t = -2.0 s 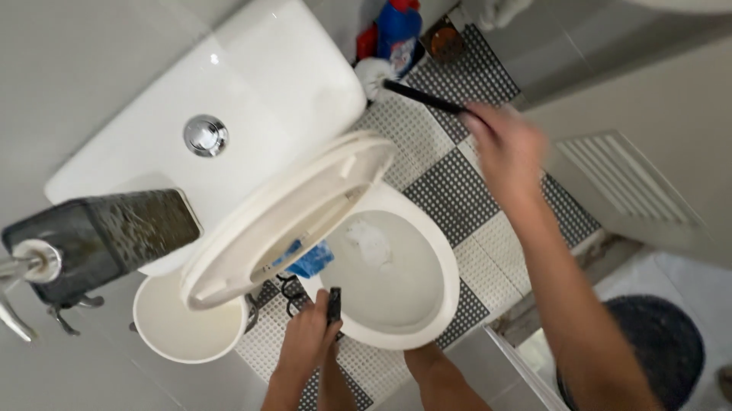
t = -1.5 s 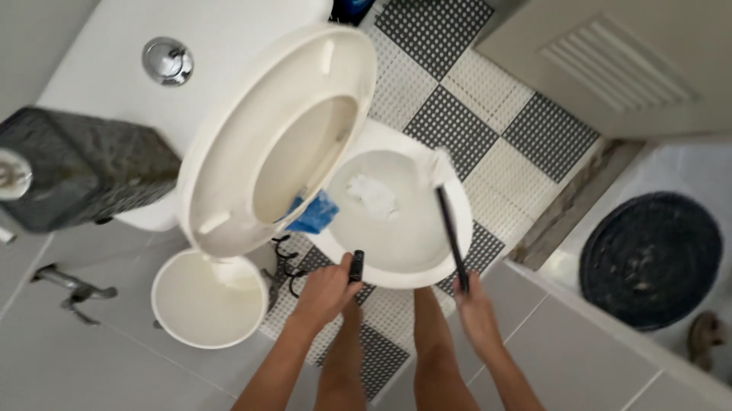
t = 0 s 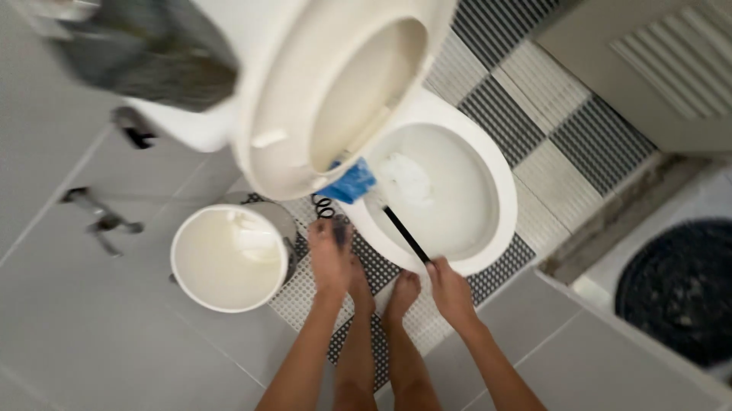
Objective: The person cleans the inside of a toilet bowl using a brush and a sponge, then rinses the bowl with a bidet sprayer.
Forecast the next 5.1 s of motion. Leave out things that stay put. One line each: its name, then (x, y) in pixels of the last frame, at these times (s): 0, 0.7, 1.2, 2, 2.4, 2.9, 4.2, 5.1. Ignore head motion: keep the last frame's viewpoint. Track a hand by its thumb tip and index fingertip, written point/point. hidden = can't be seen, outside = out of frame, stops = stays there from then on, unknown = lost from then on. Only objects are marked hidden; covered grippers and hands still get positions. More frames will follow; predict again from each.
black-handled toilet brush: (403, 229) (397, 252) (393, 250) (397, 250) (404, 223) (393, 218) (448, 224) (463, 181)
black bidet sprayer: (339, 235) (75, 133) (65, 110) (98, 129) stops
left hand: (349, 227)/(332, 220) (21, 128)/(32, 140) (10, 112)/(26, 128) (330, 216)/(305, 207) (367, 202)/(330, 202) (371, 208)/(328, 205) (362, 205)/(320, 201) (363, 205)/(321, 201)
right hand: (430, 265)/(432, 263) (417, 291)/(420, 286) (407, 285)/(411, 275) (419, 280)/(417, 263) (422, 240)/(415, 228) (412, 227)/(406, 218) (462, 234)/(456, 218) (486, 191)/(473, 175)

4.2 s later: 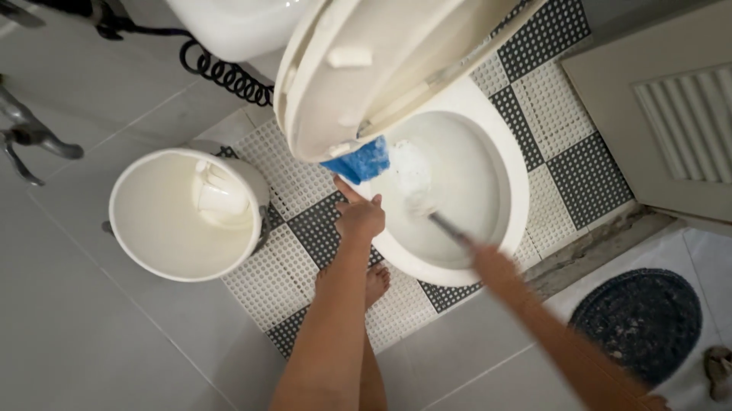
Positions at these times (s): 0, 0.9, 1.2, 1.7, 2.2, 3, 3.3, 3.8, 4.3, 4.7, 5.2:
black-handled toilet brush: (453, 232) (483, 191) (509, 190) (439, 254) (461, 230) (497, 187) (508, 194) (483, 242) (463, 239) (424, 244) (442, 275)
black bidet sprayer: (51, 6) (51, 6) (51, 6) (51, 6) (51, 6) (51, 6) (51, 6) (51, 6) (51, 6) (51, 6) outside
left hand: (374, 191)/(326, 175) (375, 191)/(328, 174) (374, 190)/(326, 174) (374, 189)/(328, 173) (375, 189)/(329, 171) (375, 191)/(328, 175) (376, 192)/(329, 175) (375, 187)/(328, 171) (377, 187)/(330, 171) (369, 190)/(327, 170) outside
right hand: (467, 246)/(463, 227) (507, 207)/(495, 187) (515, 240)/(496, 212) (456, 268)/(447, 256) (473, 248)/(467, 241) (516, 213)/(502, 182) (528, 216)/(514, 190) (499, 261)/(478, 246) (485, 260)/(490, 247) (440, 262)/(433, 248) (447, 304)/(447, 284)

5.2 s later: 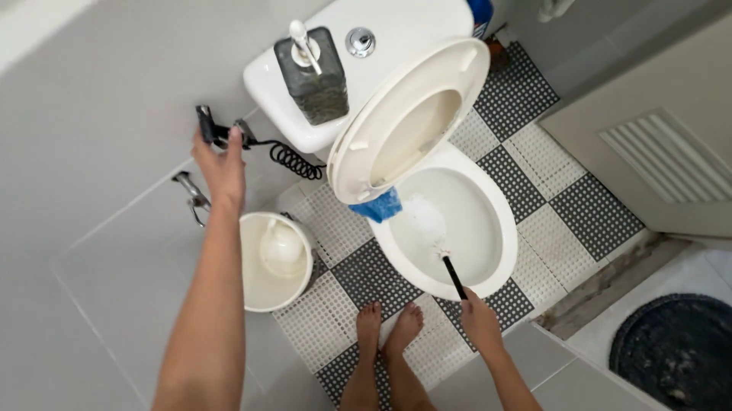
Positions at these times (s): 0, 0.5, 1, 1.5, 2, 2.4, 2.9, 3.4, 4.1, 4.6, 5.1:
black-handled toilet brush: (455, 280) (467, 284) (448, 258) (450, 253) (446, 243) (424, 219) (409, 232) (416, 235) (422, 262) (444, 273) (410, 252)
black bidet sprayer: (214, 129) (163, 120) (404, 250) (412, 236) (407, 228) (389, 230) (387, 234) (389, 237) (296, 235) (192, 137) (196, 136)
left hand: (230, 131)/(189, 123) (178, 115)/(183, 123) (423, 263)/(395, 256) (431, 243)/(406, 239) (420, 234)/(400, 232) (400, 235)/(392, 219) (397, 232)/(392, 218) (388, 241)/(391, 222) (309, 221)/(300, 229) (193, 122)/(195, 136) (199, 122)/(199, 134)
right hand: (463, 301)/(461, 287) (477, 316)/(476, 300) (461, 280)/(456, 267) (465, 271)/(457, 260) (456, 267)/(453, 255) (426, 234)/(421, 231) (415, 245)/(410, 246) (421, 250)/(419, 239) (441, 278)/(437, 270) (447, 280)/(447, 277) (425, 276)/(419, 265)

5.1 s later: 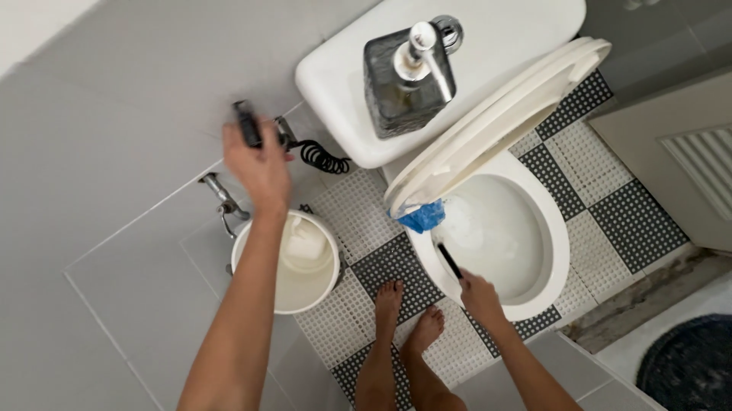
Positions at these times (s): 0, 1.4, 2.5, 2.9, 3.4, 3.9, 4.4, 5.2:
black-handled toilet brush: (452, 264) (472, 228) (482, 216) (476, 211) (465, 220) (456, 226) (465, 248) (492, 271)
black bidet sprayer: (249, 127) (280, 143) stops
left hand: (266, 119)/(262, 131) (446, 256)/(407, 238) (449, 255)/(409, 237) (448, 258)/(408, 240) (449, 255)/(409, 235) (457, 255)/(412, 234) (451, 255)/(411, 235) (452, 251)/(413, 233)
right hand: (467, 292)/(461, 279) (469, 233)/(468, 242) (482, 216)/(481, 215) (476, 217)/(482, 217) (465, 214)/(465, 213) (460, 230)/(459, 229) (471, 251)/(466, 252) (497, 285)/(494, 275)

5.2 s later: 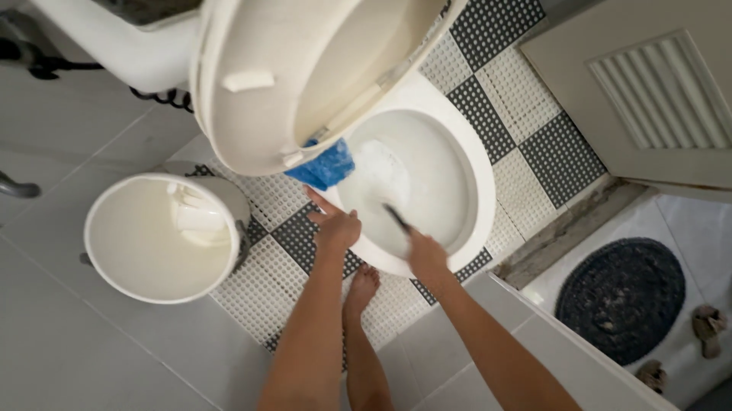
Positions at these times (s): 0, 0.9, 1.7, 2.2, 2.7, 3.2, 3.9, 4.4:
black-handled toilet brush: (406, 227) (468, 203) (473, 199) (474, 168) (455, 257) (405, 187) (373, 208) (417, 235)
right hand: (411, 244)/(409, 232) (491, 208)/(470, 182) (492, 204)/(474, 182) (485, 182)/(468, 159) (466, 272)/(449, 245) (407, 192)/(407, 178) (379, 226)/(378, 209) (430, 249)/(425, 229)

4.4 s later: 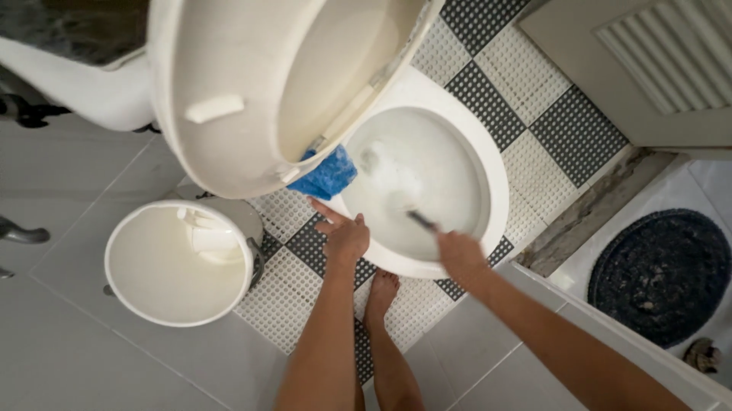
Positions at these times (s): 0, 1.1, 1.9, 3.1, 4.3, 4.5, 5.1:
black-handled toilet brush: (432, 227) (474, 191) (497, 167) (394, 230) (377, 192) (387, 179) (384, 180)
right hand: (447, 240)/(441, 220) (479, 194)/(456, 179) (507, 174)/(485, 153) (417, 236)/(401, 215) (378, 195)/(372, 198) (386, 178)/(384, 185) (384, 176)/(383, 182)

